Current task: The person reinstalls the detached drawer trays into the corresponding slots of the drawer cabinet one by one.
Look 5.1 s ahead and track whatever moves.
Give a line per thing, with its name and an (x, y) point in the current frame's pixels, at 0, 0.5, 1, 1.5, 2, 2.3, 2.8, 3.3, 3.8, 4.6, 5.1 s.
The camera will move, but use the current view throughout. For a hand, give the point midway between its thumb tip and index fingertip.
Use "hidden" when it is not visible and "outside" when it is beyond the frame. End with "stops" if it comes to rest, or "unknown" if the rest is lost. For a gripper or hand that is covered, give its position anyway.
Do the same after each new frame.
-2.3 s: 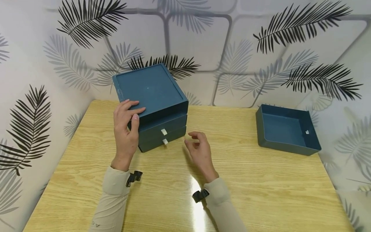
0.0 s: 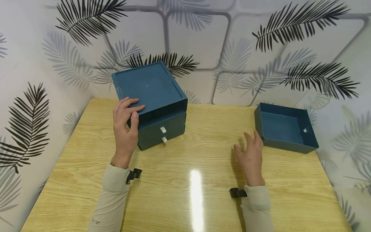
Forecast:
blue plastic drawer tray with white pull tab: (286, 128) (286, 128) (286, 128) (285, 128) (277, 129) (273, 130) (270, 130) (269, 129) (269, 129) (269, 130) (262, 129)
right hand: (237, 137) (240, 137) (250, 136) (253, 138) (244, 136) (239, 136) (235, 136) (249, 137) (267, 142) (274, 145) (264, 146)

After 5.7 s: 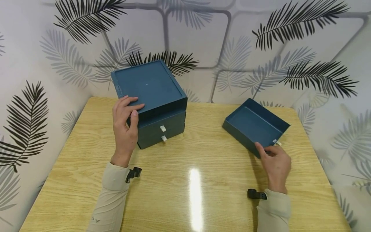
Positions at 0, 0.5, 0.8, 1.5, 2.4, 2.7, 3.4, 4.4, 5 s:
blue plastic drawer tray with white pull tab: (256, 128) (253, 128) (253, 128) (248, 127) (246, 126) (245, 126) (243, 127) stops
right hand: (254, 146) (255, 141) (263, 140) (246, 145) (246, 140) (255, 138) (249, 144) (247, 146) (244, 146)

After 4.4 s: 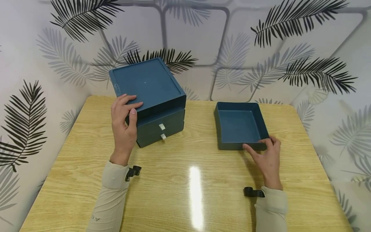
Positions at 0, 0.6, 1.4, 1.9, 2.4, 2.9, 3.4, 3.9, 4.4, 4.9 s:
blue plastic drawer tray with white pull tab: (241, 126) (240, 126) (238, 126) (235, 125) (234, 125) (233, 125) (231, 125) (231, 125) (229, 124) (228, 123)
right hand: (246, 143) (243, 144) (243, 146) (240, 144) (240, 147) (239, 147) stops

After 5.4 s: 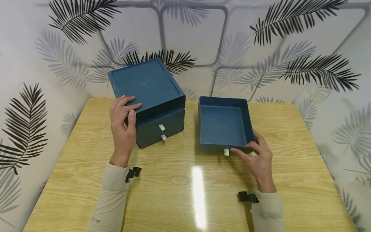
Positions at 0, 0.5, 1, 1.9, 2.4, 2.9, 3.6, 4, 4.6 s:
blue plastic drawer tray with white pull tab: (225, 124) (220, 127) (216, 127) (216, 128) (217, 130) (218, 131) (219, 132) (220, 133) (217, 135)
right hand: (235, 148) (233, 151) (228, 151) (228, 153) (229, 154) (230, 154) (232, 157) stops

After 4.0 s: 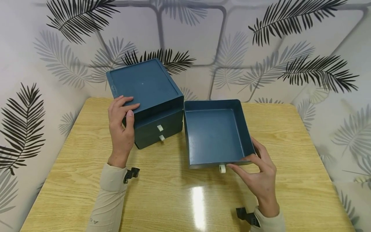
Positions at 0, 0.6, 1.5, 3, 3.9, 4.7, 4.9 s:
blue plastic drawer tray with white pull tab: (218, 133) (215, 135) (209, 135) (187, 137) (177, 139) (173, 141) (173, 141)
right hand: (231, 159) (228, 160) (225, 162) (205, 164) (198, 166) (195, 167) (196, 167)

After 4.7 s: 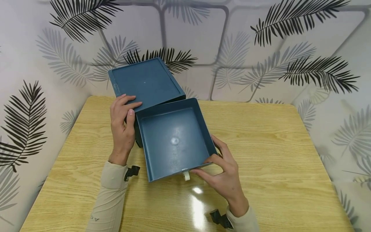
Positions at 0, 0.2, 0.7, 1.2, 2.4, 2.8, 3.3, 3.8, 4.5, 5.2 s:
blue plastic drawer tray with white pull tab: (175, 140) (174, 140) (173, 141) (172, 141) (170, 138) (170, 136) (169, 135) (169, 133) stops
right hand: (196, 166) (197, 166) (196, 167) (195, 167) (194, 160) (193, 157) (193, 150) (194, 143) (195, 139) (195, 137)

